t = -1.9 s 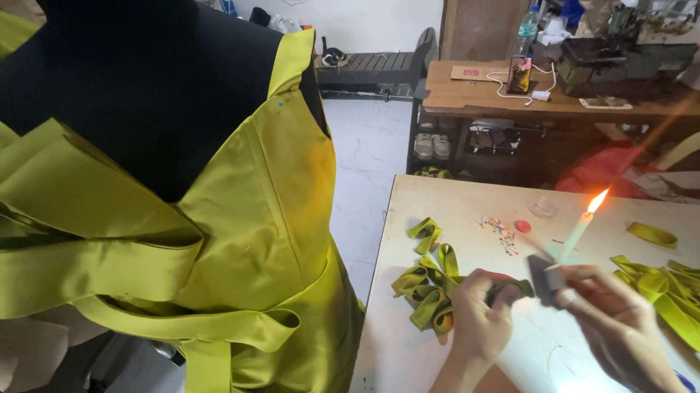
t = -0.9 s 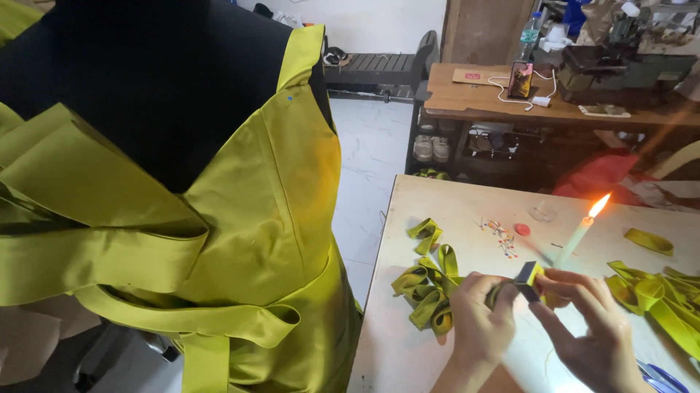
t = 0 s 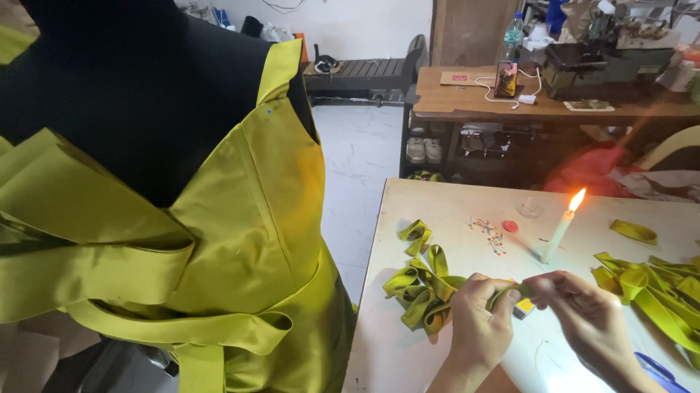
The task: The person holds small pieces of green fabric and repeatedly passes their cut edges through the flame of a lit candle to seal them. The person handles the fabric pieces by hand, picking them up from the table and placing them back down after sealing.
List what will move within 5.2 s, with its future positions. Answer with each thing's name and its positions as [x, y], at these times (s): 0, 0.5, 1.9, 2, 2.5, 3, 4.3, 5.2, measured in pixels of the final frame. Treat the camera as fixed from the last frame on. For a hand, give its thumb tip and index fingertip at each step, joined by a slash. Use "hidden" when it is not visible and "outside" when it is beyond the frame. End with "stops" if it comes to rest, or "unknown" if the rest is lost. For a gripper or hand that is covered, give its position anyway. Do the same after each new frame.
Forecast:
left hand: [512, 290]/[515, 287] [512, 289]/[515, 288] [519, 286]/[523, 279] [520, 291]/[526, 281] [516, 291]/[518, 285] [514, 293]/[522, 275] [511, 288]/[509, 282] [504, 281]/[504, 278]
right hand: [539, 285]/[526, 286] [530, 295]/[528, 297] [527, 298]/[519, 295] [526, 297]/[513, 281] [526, 300]/[524, 300] [527, 296]/[529, 300] [521, 298]/[521, 299] [518, 301]/[521, 292]

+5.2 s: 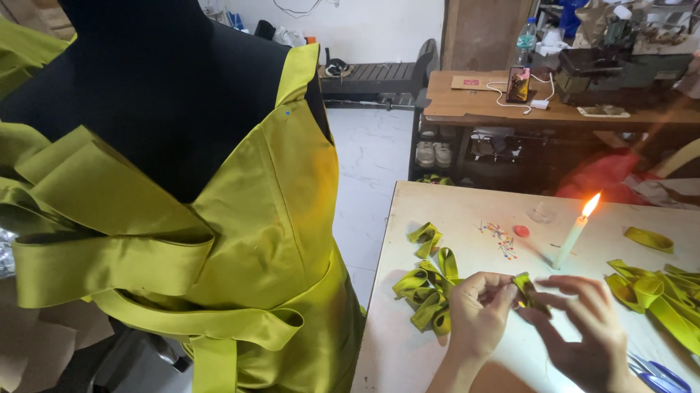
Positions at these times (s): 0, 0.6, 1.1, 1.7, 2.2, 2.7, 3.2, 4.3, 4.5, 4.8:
green fabric loop: [527, 293] [532, 312] [529, 308] [524, 302] [527, 304] [529, 306] [527, 307] [531, 299] [625, 264] [627, 242]
left hand: [516, 285]/[516, 282] [528, 295]/[525, 293] [524, 292]/[521, 293] [512, 285]/[511, 285] [514, 287]/[514, 280] [513, 289]/[522, 278] [513, 284]/[511, 277] [516, 281]/[490, 249] [495, 271]/[464, 243] [491, 275]/[467, 249]
right hand: [530, 305]/[533, 296] [545, 296]/[539, 303] [550, 294]/[538, 305] [541, 299]/[525, 301] [537, 300]/[539, 305] [536, 300]/[539, 307] [533, 306]/[536, 310] [550, 298]/[543, 295] [618, 254]/[629, 252] [619, 237]/[634, 231]

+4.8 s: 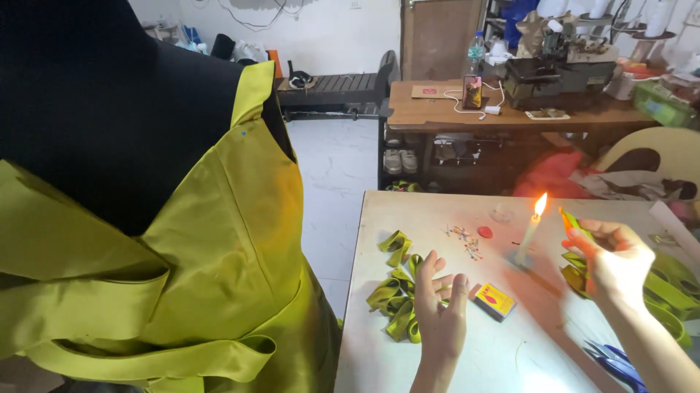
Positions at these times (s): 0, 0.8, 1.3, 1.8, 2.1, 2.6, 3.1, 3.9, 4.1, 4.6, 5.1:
yellow matchbox: [494, 301] [494, 301] [494, 301] [494, 301] [494, 301] [494, 301] [494, 301] [506, 288] [489, 305] [495, 298] [496, 294]
green fabric loop: [576, 234] [564, 223] [562, 225] [558, 229] [560, 237] [548, 233] [510, 280] [480, 310] [477, 312] [477, 305] [481, 306]
left hand: [459, 277]/[435, 253] [460, 277]/[443, 258] [461, 278]/[446, 258] [465, 278]/[451, 260] [466, 279]/[453, 261] [466, 280]/[452, 261] [497, 288]/[493, 277] [477, 309]/[475, 310] [476, 312]/[480, 311] [476, 302]/[477, 301] [478, 304]/[476, 305]
right hand: [570, 229]/[582, 223] [555, 225]/[567, 220] [555, 227]/[568, 223] [554, 232]/[564, 229] [561, 233]/[567, 238] [550, 230]/[561, 238] [520, 278]/[520, 284] [514, 303]/[510, 287] [497, 322]/[496, 309] [508, 299]/[502, 302] [503, 303]/[501, 296]

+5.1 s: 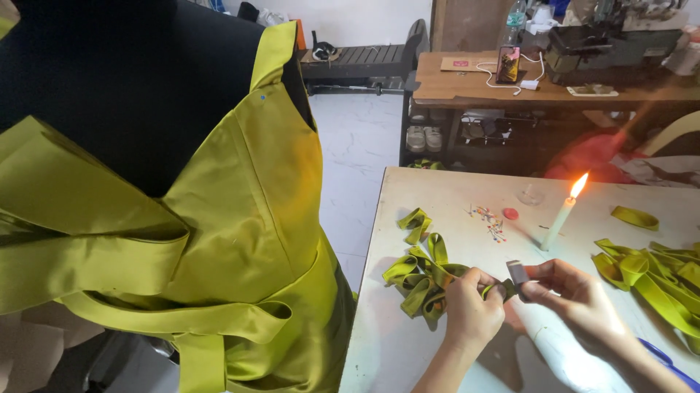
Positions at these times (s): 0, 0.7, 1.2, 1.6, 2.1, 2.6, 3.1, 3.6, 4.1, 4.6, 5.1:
yellow matchbox: [518, 278] [515, 299] stops
green fabric loop: [501, 289] [568, 267] hidden hidden hidden hidden hidden hidden hidden hidden hidden
green fabric loop: [454, 273] [458, 275] [461, 277] [463, 289] [537, 282] [528, 289] [535, 282] [592, 211] [582, 208] [594, 203] [587, 207]
left hand: [498, 287]/[495, 288] [504, 264]/[483, 245] [460, 288]/[466, 277] [445, 292]/[452, 281] [527, 281]/[550, 281] [521, 265]/[520, 262] [515, 261]/[511, 255] [491, 260]/[494, 249] stops
right hand: [525, 288]/[523, 281] [608, 270]/[588, 248] [617, 248]/[614, 240] [532, 291]/[526, 279] [542, 287]/[522, 287] [529, 295]/[516, 298] [549, 280]/[527, 274] [600, 222]/[601, 218] [588, 220]/[588, 215] [604, 214]/[605, 206] [592, 218]/[596, 214]

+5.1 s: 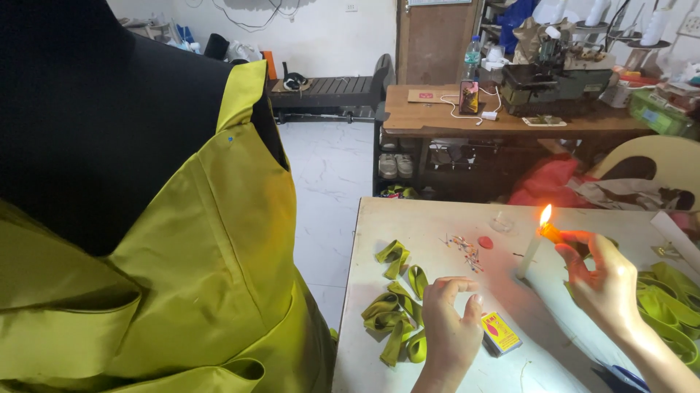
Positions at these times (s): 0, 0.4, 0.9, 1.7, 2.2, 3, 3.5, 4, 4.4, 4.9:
green fabric loop: [558, 237] [557, 247] [567, 244] [566, 244] [559, 247] [578, 239] [568, 238] [565, 239] [576, 238] [541, 291]
left hand: [474, 296]/[475, 288] [477, 297]/[479, 289] [479, 299]/[478, 291] [479, 299]/[478, 291] [478, 300]/[479, 291] [481, 300]/[479, 292] [483, 302]/[482, 295] [482, 301]/[480, 293] [482, 301]/[482, 293] [538, 321]/[526, 312]
right hand: [563, 247]/[567, 243] [573, 242]/[562, 242] [577, 237]/[566, 243] [573, 235]/[570, 243] [564, 239]/[559, 246] [590, 233]/[593, 241] [578, 233]/[588, 232] [577, 235]/[589, 232] [593, 234]/[600, 233] [564, 289]/[578, 282]

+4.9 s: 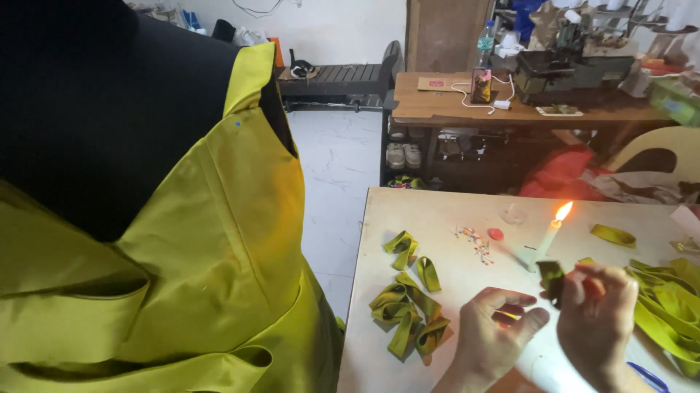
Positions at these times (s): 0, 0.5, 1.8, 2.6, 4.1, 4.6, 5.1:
yellow matchbox: [511, 318] [511, 318] [511, 318] [511, 318] [507, 322] [521, 295] [517, 292]
green fabric loop: [551, 281] [523, 288] [579, 228] [579, 241] [489, 279] [503, 296] [501, 298]
left hand: [547, 311]/[535, 302] [509, 293]/[511, 296] [507, 304]/[508, 292] [507, 305]/[510, 294] [478, 278]/[485, 284] [503, 293]/[499, 294] [494, 297]/[492, 304]
right hand: [575, 279]/[589, 273] [538, 302]/[534, 285] [585, 237]/[592, 238] [596, 241]/[594, 237] [497, 337]/[502, 310] [544, 293]/[520, 288] [527, 312]/[526, 286]

